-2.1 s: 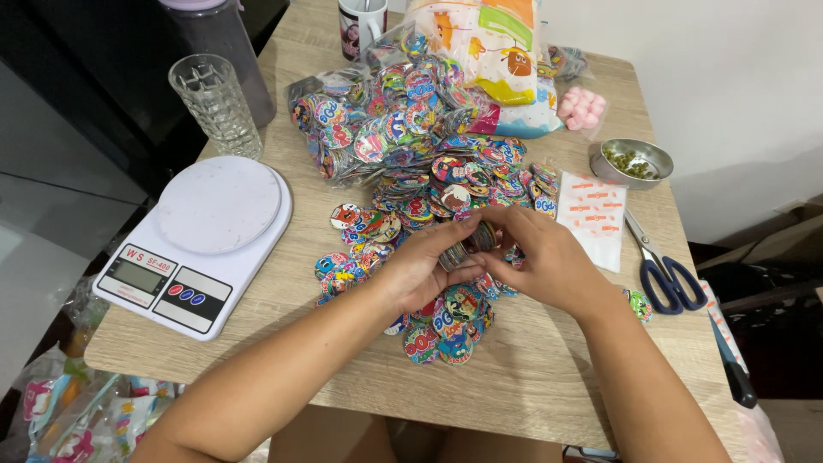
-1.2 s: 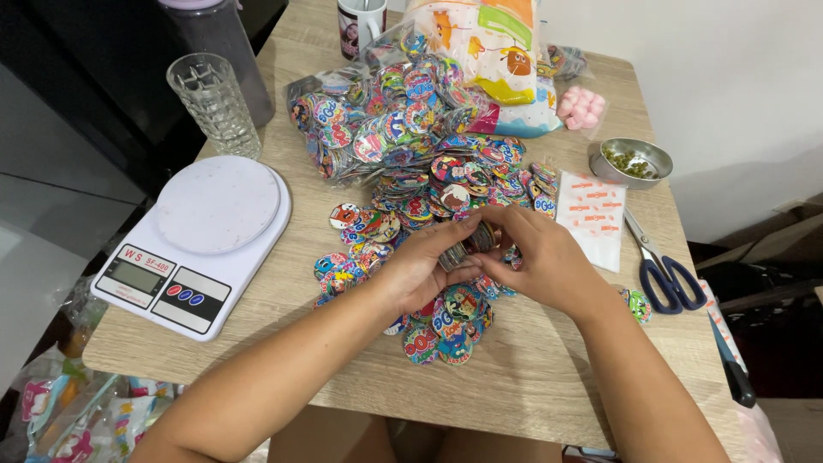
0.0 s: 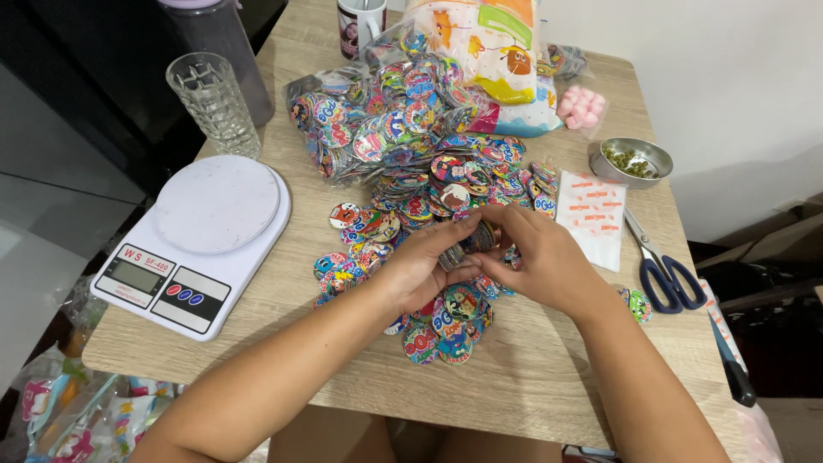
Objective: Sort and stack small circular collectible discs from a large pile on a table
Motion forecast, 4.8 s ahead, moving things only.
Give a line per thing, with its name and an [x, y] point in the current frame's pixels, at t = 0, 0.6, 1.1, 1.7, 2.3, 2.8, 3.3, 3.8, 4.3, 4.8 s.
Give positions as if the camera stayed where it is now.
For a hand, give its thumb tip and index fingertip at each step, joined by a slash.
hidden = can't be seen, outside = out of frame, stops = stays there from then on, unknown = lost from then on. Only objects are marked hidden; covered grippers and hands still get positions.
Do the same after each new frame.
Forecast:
stack of discs with pink top: [482, 237] [482, 236] [482, 236] [484, 232] [498, 233] [690, 252] [636, 314] [630, 315] [628, 309] [634, 309]
left hand: [478, 217]/[488, 223] [480, 216]/[491, 223] [482, 212]/[493, 227] [474, 216]/[486, 227] [475, 226]/[484, 223] [475, 231]/[489, 221] [469, 225]/[481, 212] [470, 222]/[482, 215] [469, 224]/[474, 219] [462, 219]/[455, 206]
right hand: [469, 256]/[472, 212] [471, 258]/[476, 213] [470, 255]/[473, 213] [481, 247]/[476, 207] [482, 251]/[480, 208] [704, 275]/[724, 232] [659, 322]/[656, 302] [619, 341]/[607, 281] [624, 330]/[604, 307] [551, 285]/[533, 248]

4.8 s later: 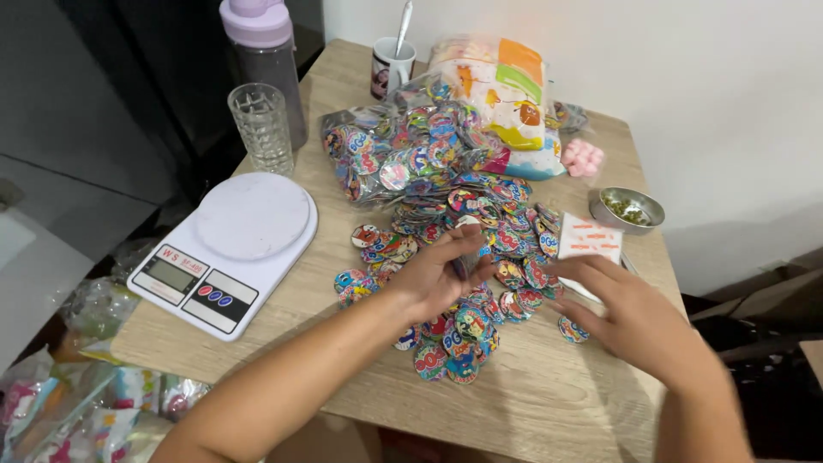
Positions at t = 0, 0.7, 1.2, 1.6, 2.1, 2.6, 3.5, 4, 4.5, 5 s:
stack of discs with blue top: [468, 262] [492, 284] [486, 283] stops
left hand: [478, 242]/[471, 231] [495, 257]/[515, 250] [499, 257]/[509, 263] [503, 260]/[513, 262] stops
right hand: [556, 306]/[542, 272] [473, 305]/[483, 261] [488, 307]/[502, 240] [495, 296]/[495, 260] [496, 289]/[493, 254] [499, 287]/[492, 256] [500, 285]/[491, 255] [504, 281]/[490, 254] [493, 286]/[487, 251] [497, 287]/[487, 253]

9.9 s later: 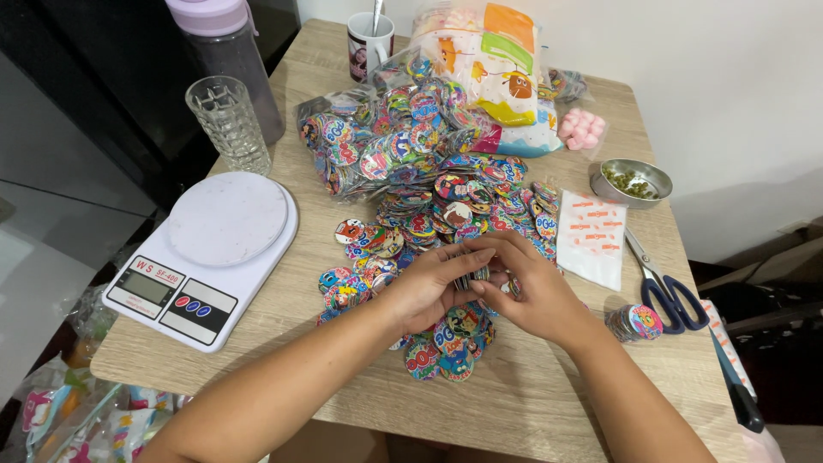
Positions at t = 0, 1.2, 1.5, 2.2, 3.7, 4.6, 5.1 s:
stack of discs with blue top: [469, 278] [471, 278] [471, 277] [468, 261] [453, 244] [451, 239] [480, 269]
left hand: [491, 251]/[500, 251] [491, 251]/[500, 250] [491, 250]/[499, 250] [483, 232]/[484, 237] [457, 218]/[466, 223] [454, 213]/[459, 219] [486, 243]/[495, 246]
right hand: [474, 284]/[469, 243] [473, 284]/[469, 246] [471, 284]/[467, 245] [469, 276]/[478, 230] [480, 291]/[480, 280] [444, 363]/[434, 321] [490, 279]/[495, 233]

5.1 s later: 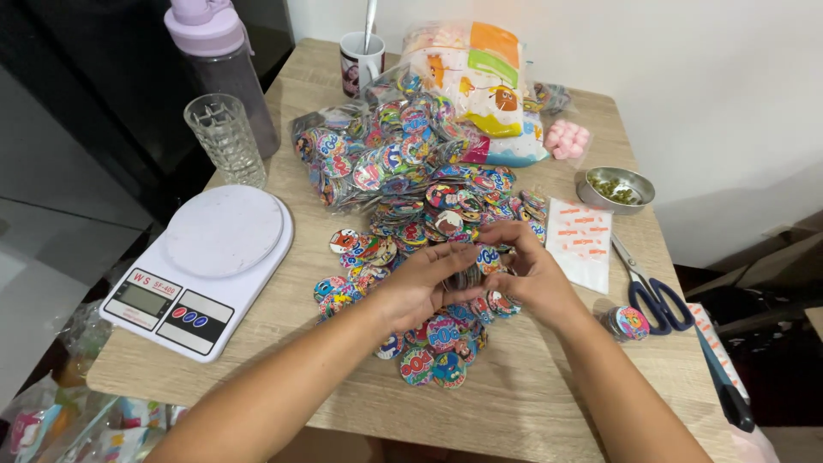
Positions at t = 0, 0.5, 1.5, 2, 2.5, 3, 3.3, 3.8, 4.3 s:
stack of discs with blue top: [468, 274] [469, 273] [602, 348] [625, 368] [633, 354] [630, 364] [628, 357] stops
left hand: [473, 248]/[483, 251] [470, 243]/[487, 255] [467, 249]/[504, 281] [445, 229]/[486, 259] [451, 236]/[489, 262] [449, 233]/[485, 259] [451, 235]/[485, 260] [459, 244]/[486, 266] [461, 246]/[483, 265]
right hand: [478, 282]/[483, 239] [463, 297]/[472, 236] [598, 376]/[593, 322] [618, 405]/[640, 351] [604, 355]/[663, 328] [609, 369]/[649, 320] [604, 363]/[651, 309] [595, 364]/[643, 304] [603, 352]/[652, 297]

